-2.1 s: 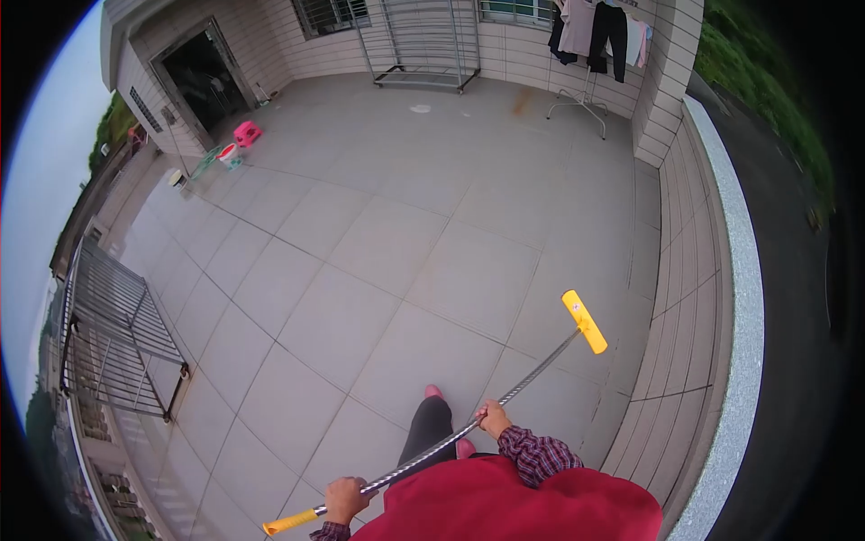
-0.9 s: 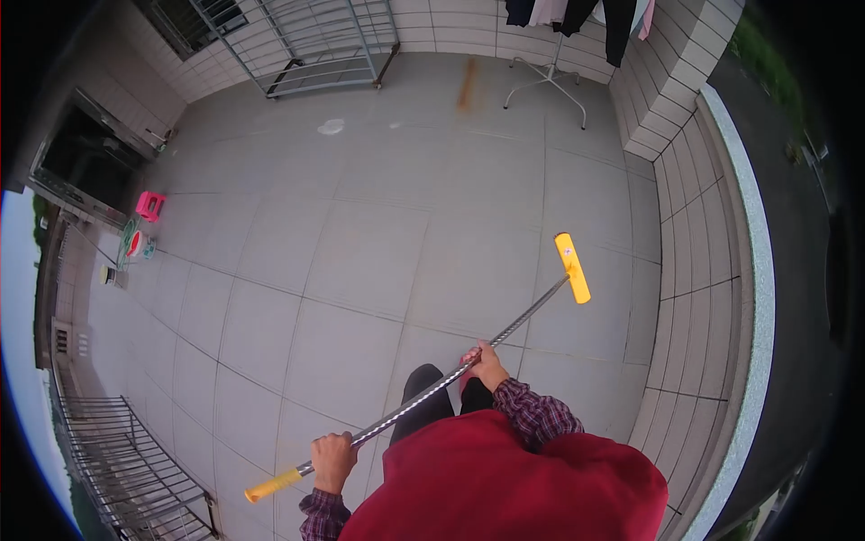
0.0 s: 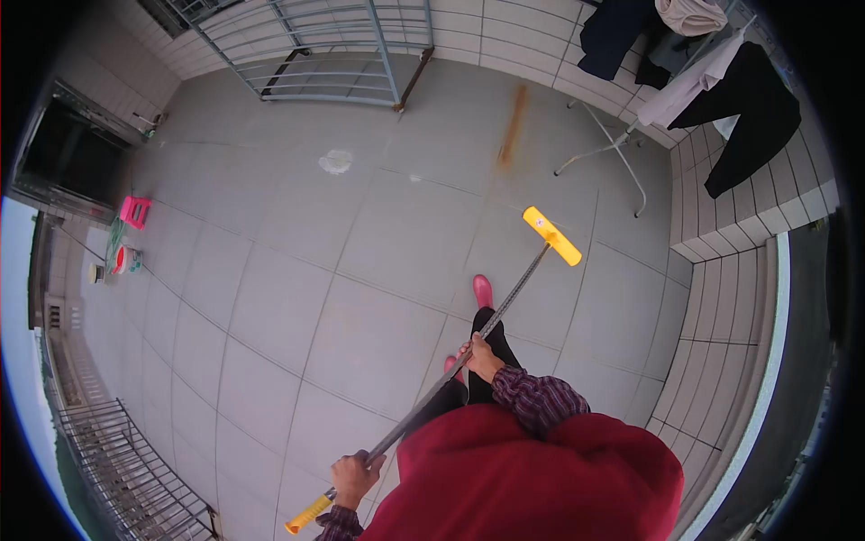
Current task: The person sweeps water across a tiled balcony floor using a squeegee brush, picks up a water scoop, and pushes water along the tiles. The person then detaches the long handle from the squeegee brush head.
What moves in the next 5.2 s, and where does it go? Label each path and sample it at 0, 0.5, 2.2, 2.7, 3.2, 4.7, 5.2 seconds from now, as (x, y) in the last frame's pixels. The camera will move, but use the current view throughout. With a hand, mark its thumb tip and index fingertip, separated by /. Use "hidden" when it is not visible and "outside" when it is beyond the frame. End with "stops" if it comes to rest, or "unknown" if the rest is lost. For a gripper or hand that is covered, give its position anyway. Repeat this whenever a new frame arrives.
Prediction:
long-handled yellow squeegee brush: (476, 339) (475, 179) (421, 300) (380, 280) (339, 260) (334, 233) (321, 277)
left hand: (383, 459)/(367, 466) (437, 245)/(428, 261) (480, 421)/(490, 447) unknown
right hand: (476, 331)/(469, 341) (476, 184)/(473, 189) (428, 339)/(437, 340) unknown

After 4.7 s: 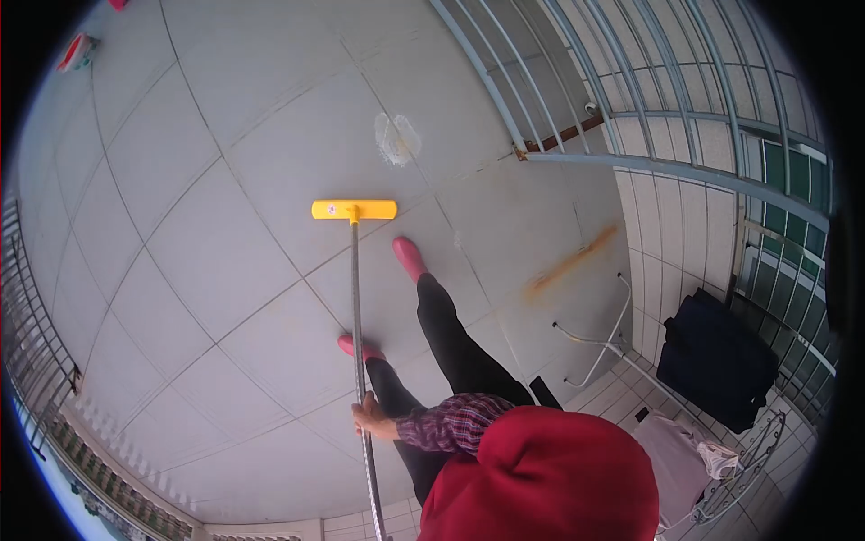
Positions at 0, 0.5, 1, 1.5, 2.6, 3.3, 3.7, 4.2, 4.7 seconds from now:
long-handled yellow squeegee brush: (358, 362) (320, 394) (236, 431) (216, 313) (196, 455) (247, 461) (293, 467) (288, 475) (255, 501)
left hand: (383, 539)/outside (305, 521)/(298, 521) (301, 531)/(300, 535) (205, 409)/(208, 411) outside (217, 529)/(211, 530) (253, 513)/(245, 510) (249, 517)/(244, 515) outside
right hand: (351, 407)/(361, 403) (314, 399)/(323, 399) (242, 458)/(251, 456) (234, 246)/(238, 260) (196, 469)/(203, 469) (237, 460)/(242, 462) (297, 446)/(302, 447) (283, 470)/(291, 468) (241, 507)/(245, 504)

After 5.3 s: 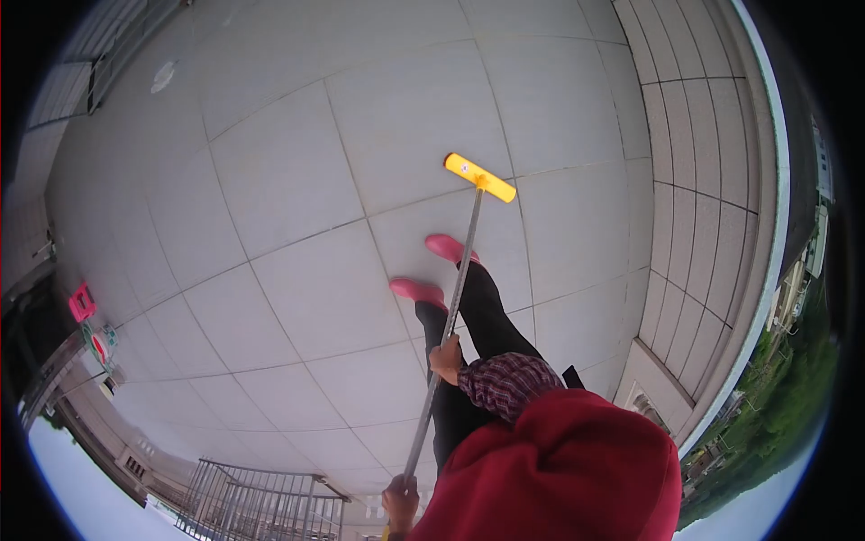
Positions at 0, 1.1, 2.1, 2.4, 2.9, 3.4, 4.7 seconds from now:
long-handled yellow squeegee brush: (449, 331) (369, 403) (321, 527) (305, 509) (239, 523) (137, 476) (37, 309)
left hand: (412, 477)/(408, 481) (375, 449)/(342, 461) (308, 523)/(313, 516) (292, 506)/(297, 498) (232, 520)/(233, 514) (132, 474)/(134, 469) (38, 350)/(39, 344)
right hand: (440, 345)/(451, 341) (351, 356)/(350, 351) (402, 239)/(411, 231) (298, 250)/(295, 240) (174, 312)/(177, 313) (191, 269)/(192, 263) (48, 296)/(55, 302)

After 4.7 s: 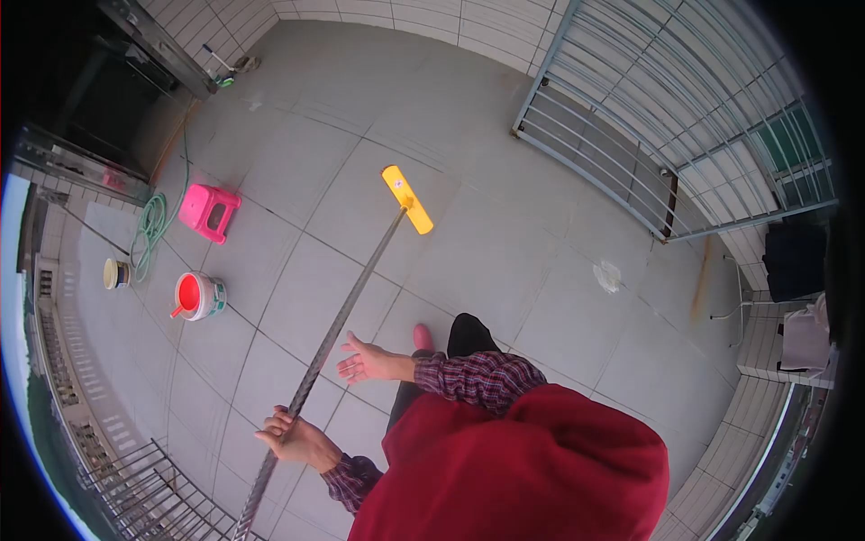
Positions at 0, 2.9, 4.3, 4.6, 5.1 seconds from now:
long-handled yellow squeegee brush: (324, 352) hidden (280, 222) (295, 336) (213, 322)

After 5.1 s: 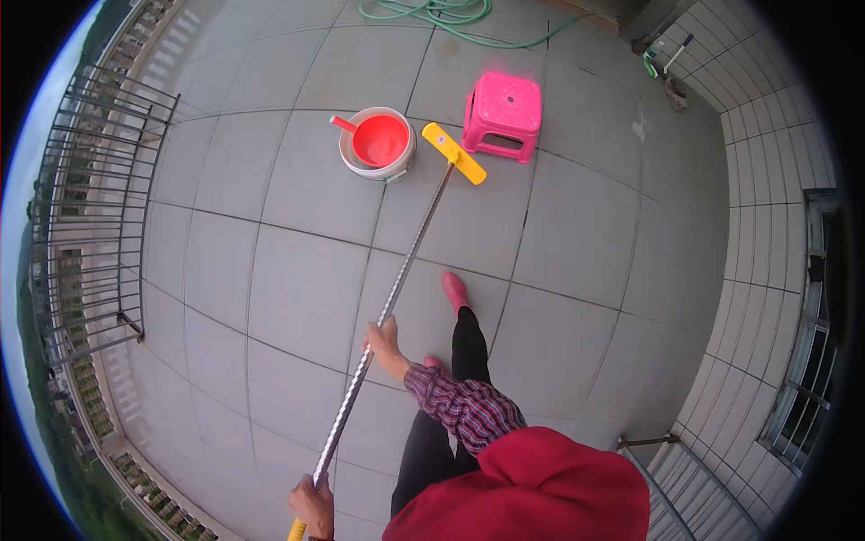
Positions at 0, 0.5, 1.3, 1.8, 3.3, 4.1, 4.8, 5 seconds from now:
long-handled yellow squeegee brush: (388, 311) (429, 225) (411, 332) (458, 277) (176, 228) (195, 191) (214, 104) (222, 99)
pink plastic stool: (503, 116) (535, 83) (545, 112) stops
left hand: (324, 477)/(316, 492) (334, 382)/(324, 392) (349, 509)/(336, 521) (379, 398)/(362, 410) (76, 264)/(70, 260) (147, 276)/(145, 281) (169, 151)/(164, 154) (177, 136)/(171, 138)
right hand: (372, 324)/(378, 326) (415, 227)/(418, 232) (393, 360)/(403, 360) (456, 275)/(465, 279) (180, 238)/(181, 244) (159, 209)/(161, 221) (350, 137)/(343, 145) (362, 129)/(358, 142)

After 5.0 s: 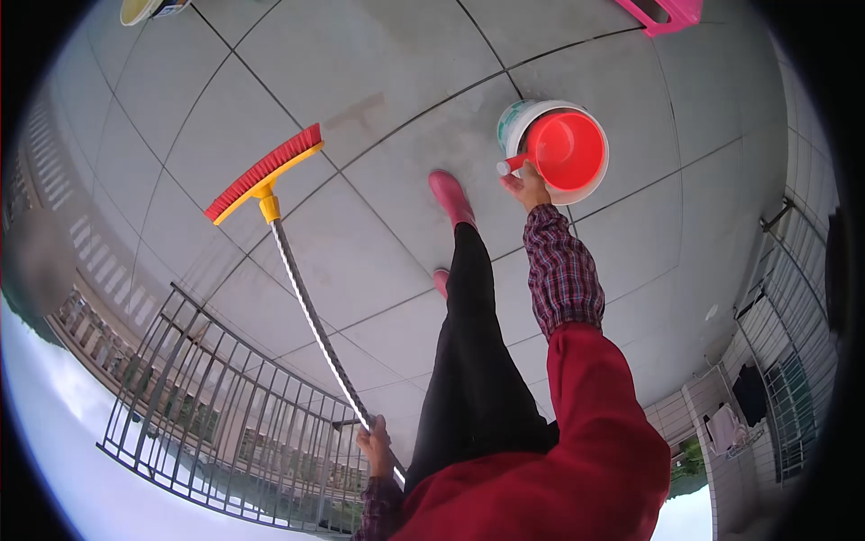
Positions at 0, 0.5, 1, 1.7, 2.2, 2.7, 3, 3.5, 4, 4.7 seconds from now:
long-handled yellow squeegee brush: (308, 308) (277, 284) (215, 292) (127, 257) (96, 228) (64, 216) (65, 195) (56, 187) (49, 205) (53, 250)
red plastic water scoop: (562, 150) (556, 148) (567, 207) (213, 41) (130, 23) outside outside outside (114, 19) hidden
left hand: (379, 418)/(378, 427) (336, 399)/(336, 408) (277, 410)/(277, 415) (148, 292)/(155, 302) (104, 254)/(109, 261) (64, 242)/(67, 247) (55, 228)/(58, 232) (44, 216)/(47, 218) (48, 224)/(52, 224) (54, 253)/(55, 251)
right hand: (529, 156)/(519, 164) (539, 167)/(537, 174) (516, 257)/(538, 264) (206, 85)/(214, 83) (113, 59)/(121, 55) (115, 26)/(120, 27) (150, 13)/(159, 8) (160, 8)/(163, 10) (98, 34)/(101, 37) unknown

